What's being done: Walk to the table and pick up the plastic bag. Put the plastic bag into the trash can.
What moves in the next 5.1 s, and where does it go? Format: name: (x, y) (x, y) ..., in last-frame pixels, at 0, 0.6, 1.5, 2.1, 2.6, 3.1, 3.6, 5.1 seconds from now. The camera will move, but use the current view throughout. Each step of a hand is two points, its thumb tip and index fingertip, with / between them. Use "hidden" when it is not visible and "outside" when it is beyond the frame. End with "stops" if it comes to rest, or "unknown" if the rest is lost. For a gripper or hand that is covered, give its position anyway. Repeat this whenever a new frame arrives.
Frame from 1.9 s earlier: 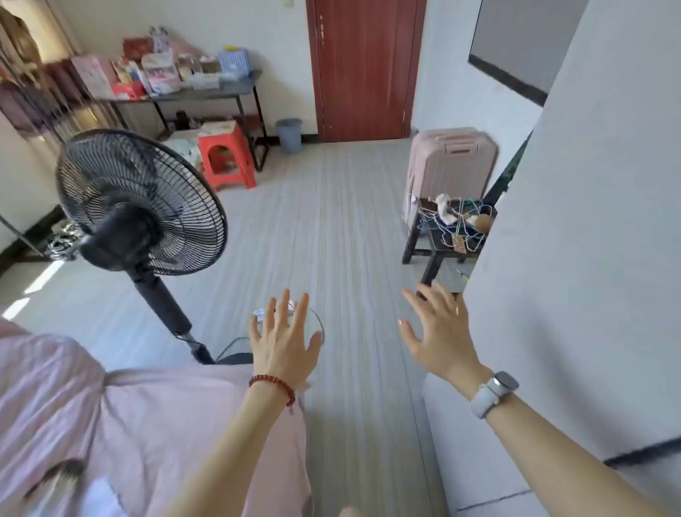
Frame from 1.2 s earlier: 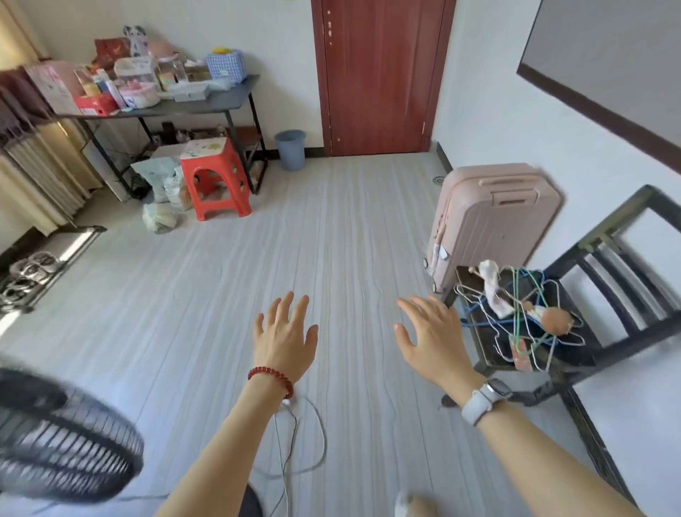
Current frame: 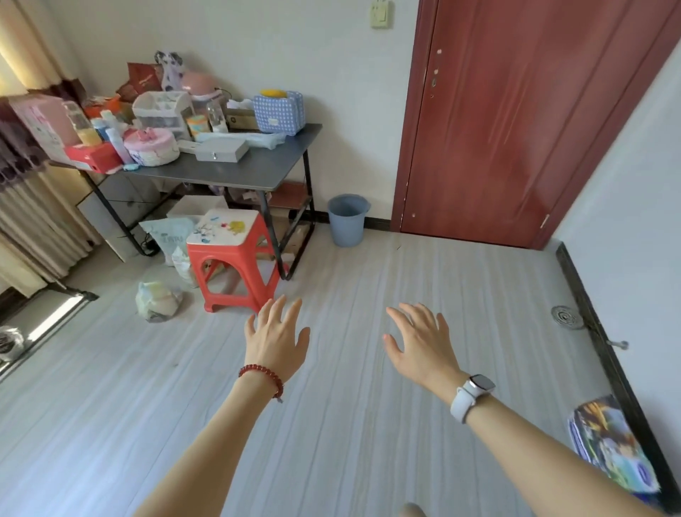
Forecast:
translucent light blue plastic bag: (245, 139) (245, 139) (245, 139) (245, 139) (250, 136) (276, 119) (301, 114) (344, 189)
left hand: (306, 326)/(296, 297) (319, 179)/(314, 168) (287, 144)/(279, 139) (285, 147)/(270, 154) (272, 136)/(261, 133) (295, 117)/(294, 126) (325, 107)/(328, 109) (336, 179)/(335, 177)
right hand: (386, 332)/(389, 305) (360, 180)/(362, 172) (306, 124)/(307, 129) (261, 136)/(256, 134) (276, 130)/(273, 131) (295, 114)/(293, 106) (322, 93)/(327, 93) (351, 171)/(350, 173)

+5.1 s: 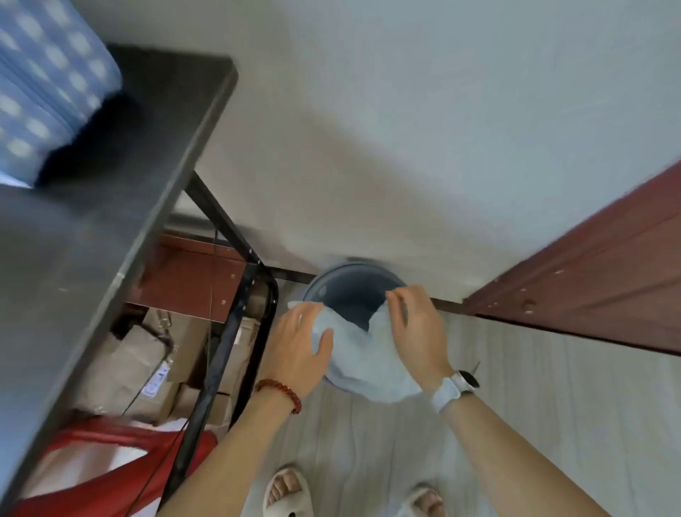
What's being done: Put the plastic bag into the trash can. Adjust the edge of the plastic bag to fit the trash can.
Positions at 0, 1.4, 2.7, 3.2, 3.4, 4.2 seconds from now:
translucent light blue plastic bag: (362, 357) (362, 324) (359, 352) (361, 342) (363, 341) (362, 318)
left hand: (330, 326)/(322, 299) (309, 302)/(314, 295) (343, 321)/(344, 323) (339, 316)/(337, 313) (344, 328)/(338, 304) (324, 271)/(322, 271)
right hand: (391, 296)/(387, 298) (412, 309)/(406, 299) (361, 334)/(355, 333) (367, 307)/(371, 300) (373, 302)/(368, 296) (384, 304)/(388, 280)

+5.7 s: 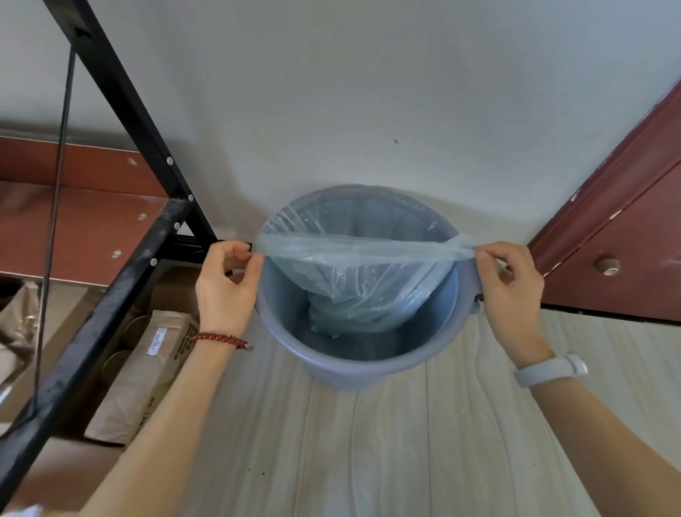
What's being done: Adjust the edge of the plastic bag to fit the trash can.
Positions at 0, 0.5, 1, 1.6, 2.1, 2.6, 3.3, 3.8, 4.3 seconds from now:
translucent light blue plastic bag: (360, 267) (365, 275) (362, 277) (367, 290) (366, 284) (369, 280) (368, 281) (368, 287) (367, 281)
left hand: (258, 254)/(249, 241) (260, 288)/(257, 283) (293, 313)/(291, 304) (306, 358)/(308, 357) (283, 365)/(285, 359) (301, 325)/(249, 279) (354, 339)/(339, 297) (345, 372)/(323, 299) (275, 283)/(262, 259)
right hand: (479, 251)/(473, 249) (487, 302)/(476, 293) (467, 316)/(475, 290) (455, 339)/(449, 330) (461, 350)/(447, 343) (484, 273)/(480, 278) (459, 320)/(459, 318) (485, 285)/(455, 272) (480, 246)/(451, 247)

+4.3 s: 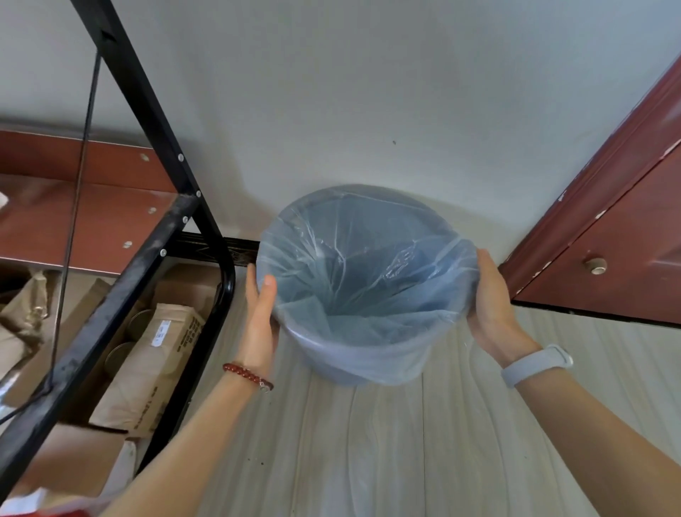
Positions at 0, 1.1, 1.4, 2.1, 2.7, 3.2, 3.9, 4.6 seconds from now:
translucent light blue plastic bag: (366, 272) (375, 336) (375, 343) (376, 341) (378, 344) (382, 357) (382, 385) (390, 379)
blue-gray round trash can: (366, 284) (374, 344) (374, 347) (375, 342) (377, 347) (380, 360) (380, 388) (388, 382)
left hand: (280, 269)/(267, 251) (333, 226)/(334, 226) (340, 227)/(341, 220) (341, 212)/(339, 214) (341, 217)/(334, 220) (329, 240)/(316, 251) (365, 260)/(367, 252) (375, 244)/(373, 244)
right hand: (473, 240)/(446, 242) (405, 218)/(402, 217) (405, 237)/(411, 250) (406, 213)/(405, 216) (428, 235)/(433, 245) (411, 235)/(407, 232) (394, 274)/(390, 256) (409, 249)/(404, 251)

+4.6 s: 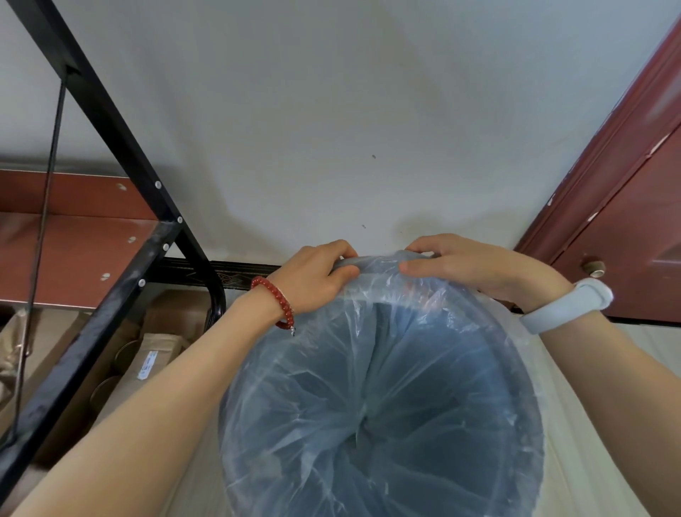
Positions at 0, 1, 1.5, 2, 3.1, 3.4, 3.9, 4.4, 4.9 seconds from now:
translucent light blue plastic bag: (381, 405) (378, 384) (381, 393) (385, 387) (386, 397) (393, 406) (396, 403) (393, 405) (390, 391)
blue-gray round trash can: (381, 407) (378, 387) (381, 395) (385, 387) (384, 400) (393, 409) (396, 403) (391, 405) (390, 393)
left hand: (357, 261)/(357, 261) (306, 272)/(301, 272) (358, 248)/(353, 215) (372, 232)/(365, 227) (348, 260)/(334, 261) (325, 299)/(304, 292) (372, 261)/(369, 258) (376, 260)/(367, 258) (330, 267)/(324, 270)
right hand: (392, 266)/(389, 267) (396, 256)/(386, 237) (395, 262)/(390, 245) (405, 248)/(401, 237) (414, 268)/(413, 242) (392, 274)/(392, 269) (398, 258)/(401, 260) (435, 272)/(431, 280) (409, 271)/(410, 242)

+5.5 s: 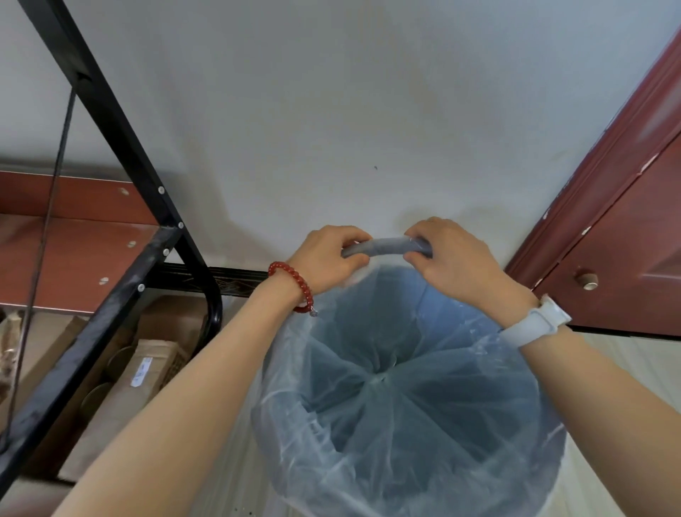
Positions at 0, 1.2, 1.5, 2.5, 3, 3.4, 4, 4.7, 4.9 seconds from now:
translucent light blue plastic bag: (406, 397) (408, 405) (402, 409) (395, 397) (404, 390) (400, 392) (403, 397) (407, 423) (397, 421)
blue-gray round trash can: (406, 394) (406, 407) (399, 411) (395, 399) (404, 388) (400, 391) (401, 395) (407, 426) (397, 424)
left hand: (365, 252)/(373, 240) (371, 260)/(361, 262) (374, 266)/(365, 267) (350, 266)/(356, 257) (364, 241)/(363, 239) (359, 248)/(345, 262) (357, 250)/(343, 266) (347, 294)/(340, 281) (357, 290)/(357, 274)
right hand: (407, 244)/(403, 234) (436, 274)/(440, 277) (444, 282)/(455, 305) (404, 264)/(395, 249) (411, 243)/(410, 241) (429, 263)/(444, 281) (446, 260)/(454, 277) (385, 281)/(378, 264) (399, 263)/(386, 256)

